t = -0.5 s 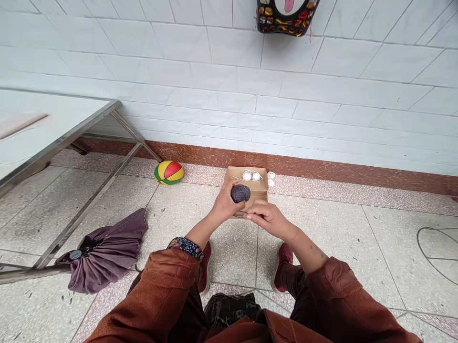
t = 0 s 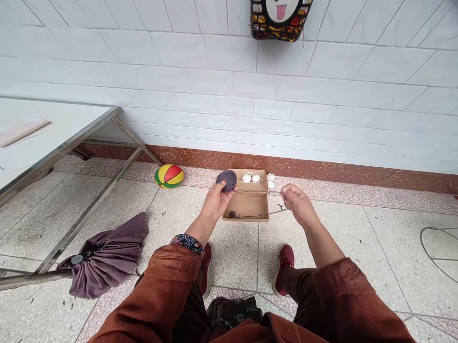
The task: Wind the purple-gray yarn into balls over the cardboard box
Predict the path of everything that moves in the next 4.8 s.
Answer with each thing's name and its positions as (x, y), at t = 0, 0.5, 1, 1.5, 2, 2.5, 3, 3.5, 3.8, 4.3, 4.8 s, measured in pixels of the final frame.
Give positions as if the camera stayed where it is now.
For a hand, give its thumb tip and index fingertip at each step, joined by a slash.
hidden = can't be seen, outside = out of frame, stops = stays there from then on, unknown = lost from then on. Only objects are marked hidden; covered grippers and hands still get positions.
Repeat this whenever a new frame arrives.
large purple-gray yarn ball: (226, 181) (250, 198) (233, 243) (214, 281) (225, 296) (212, 304) (225, 316) (215, 314) (219, 304) (211, 300) (230, 336)
left hand: (226, 182)/(227, 178) (248, 202)/(253, 192) (237, 255)/(232, 231) (205, 302)/(220, 263) (238, 318)/(225, 266) (213, 333)/(215, 273) (230, 338)/(233, 291) (212, 342)/(218, 282) (222, 324)/(225, 276) (205, 322)/(213, 268) outside/(232, 287)
right hand: (282, 190)/(281, 197) (255, 206)/(256, 187) (245, 273)/(238, 269) (234, 270)/(233, 274) outside/(232, 339) (240, 302)/(240, 303) outside/(234, 341) (238, 313)/(236, 318) outside (234, 300)/(233, 305) (234, 292)/(232, 291)

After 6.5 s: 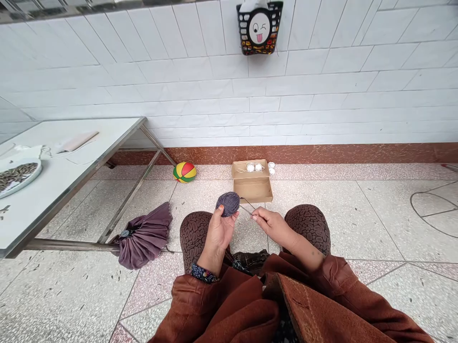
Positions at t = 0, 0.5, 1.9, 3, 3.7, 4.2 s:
large purple-gray yarn ball: (228, 204) (242, 215) (247, 220) (248, 203) (244, 179) (236, 169)
left hand: (223, 204)/(227, 200) (245, 218)/(243, 203) (243, 221)/(249, 205) (246, 208)/(250, 191) (245, 180)/(243, 166) (233, 166)/(237, 160)
right hand: (253, 217)/(251, 220) (252, 221)/(249, 222) (254, 211)/(253, 216) (256, 197)/(255, 201) (243, 166)/(243, 169) (245, 180)/(245, 184)

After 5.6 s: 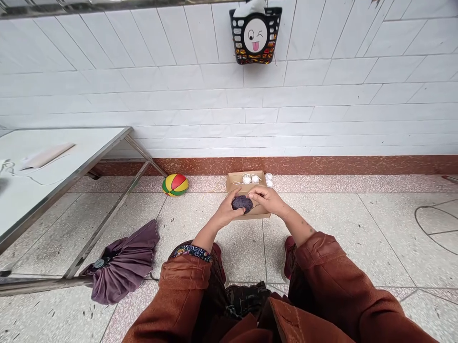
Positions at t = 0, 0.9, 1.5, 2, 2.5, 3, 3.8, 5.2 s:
large purple-gray yarn ball: (242, 204) (243, 207) (239, 200) (244, 210) (242, 188) (251, 195) (244, 178) (254, 195)
left hand: (245, 210)/(243, 188) (245, 214)/(245, 194) (239, 204)/(242, 190) (246, 210)/(247, 196) (241, 190)/(246, 179) (246, 200)/(252, 177) (243, 180)/(245, 172) (253, 198)/(257, 179)
right hand: (248, 195)/(248, 199) (248, 198)/(247, 200) (244, 203)/(243, 207) (245, 198)/(246, 202) (249, 195)/(248, 199) (252, 177)/(253, 181) (252, 192)/(249, 195) (257, 183)/(258, 186)

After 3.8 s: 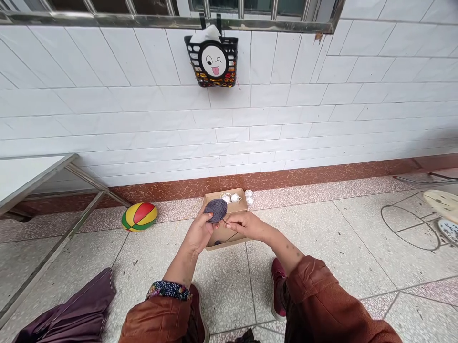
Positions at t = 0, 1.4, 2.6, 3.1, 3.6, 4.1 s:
large purple-gray yarn ball: (215, 211) (228, 230) (222, 220) (217, 214) (232, 233) (225, 216)
left hand: (214, 214)/(217, 202) (227, 236)/(231, 209) (218, 230)/(226, 206) (222, 223)/(218, 201) (226, 239)/(233, 208) (224, 225)/(226, 204)
right hand: (226, 226)/(223, 229) (231, 215)/(233, 217) (231, 215)/(234, 221) (229, 227)/(229, 231) (231, 214)/(232, 220) (234, 223)/(232, 228)

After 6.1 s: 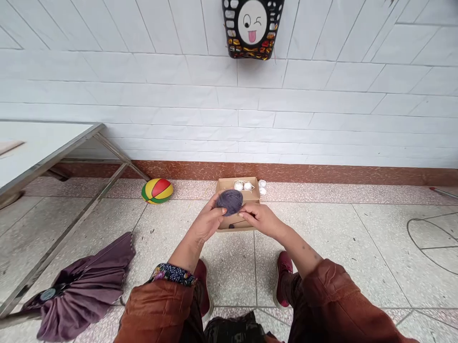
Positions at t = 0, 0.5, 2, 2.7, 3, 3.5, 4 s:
large purple-gray yarn ball: (230, 202) (245, 220) (238, 212) (241, 210) (234, 205) (247, 225) (233, 207)
left hand: (229, 209)/(233, 191) (242, 231)/(249, 197) (239, 221)/(242, 198) (238, 220)/(246, 197) (236, 216)/(238, 193) (243, 239)/(252, 200) (237, 218)/(236, 194)
right hand: (240, 215)/(239, 219) (248, 204)/(247, 209) (240, 225)/(241, 231) (246, 209)/(244, 215) (244, 223)/(246, 228) (248, 204)/(252, 211) (240, 223)/(245, 229)

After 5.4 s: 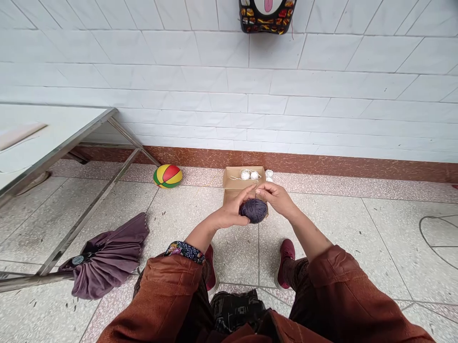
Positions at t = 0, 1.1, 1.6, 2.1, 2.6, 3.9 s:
large purple-gray yarn ball: (253, 210) (249, 207) (240, 194) (243, 200) (237, 196) (241, 196)
left hand: (250, 222)/(257, 185) (247, 220)/(252, 185) (244, 205)/(243, 179) (246, 210)/(245, 181) (237, 207)/(239, 177) (242, 207)/(244, 185)
right hand: (255, 191)/(256, 196) (251, 196)/(253, 200) (252, 195)/(253, 201) (249, 199)/(248, 203) (249, 193)/(249, 198) (251, 196)/(254, 201)

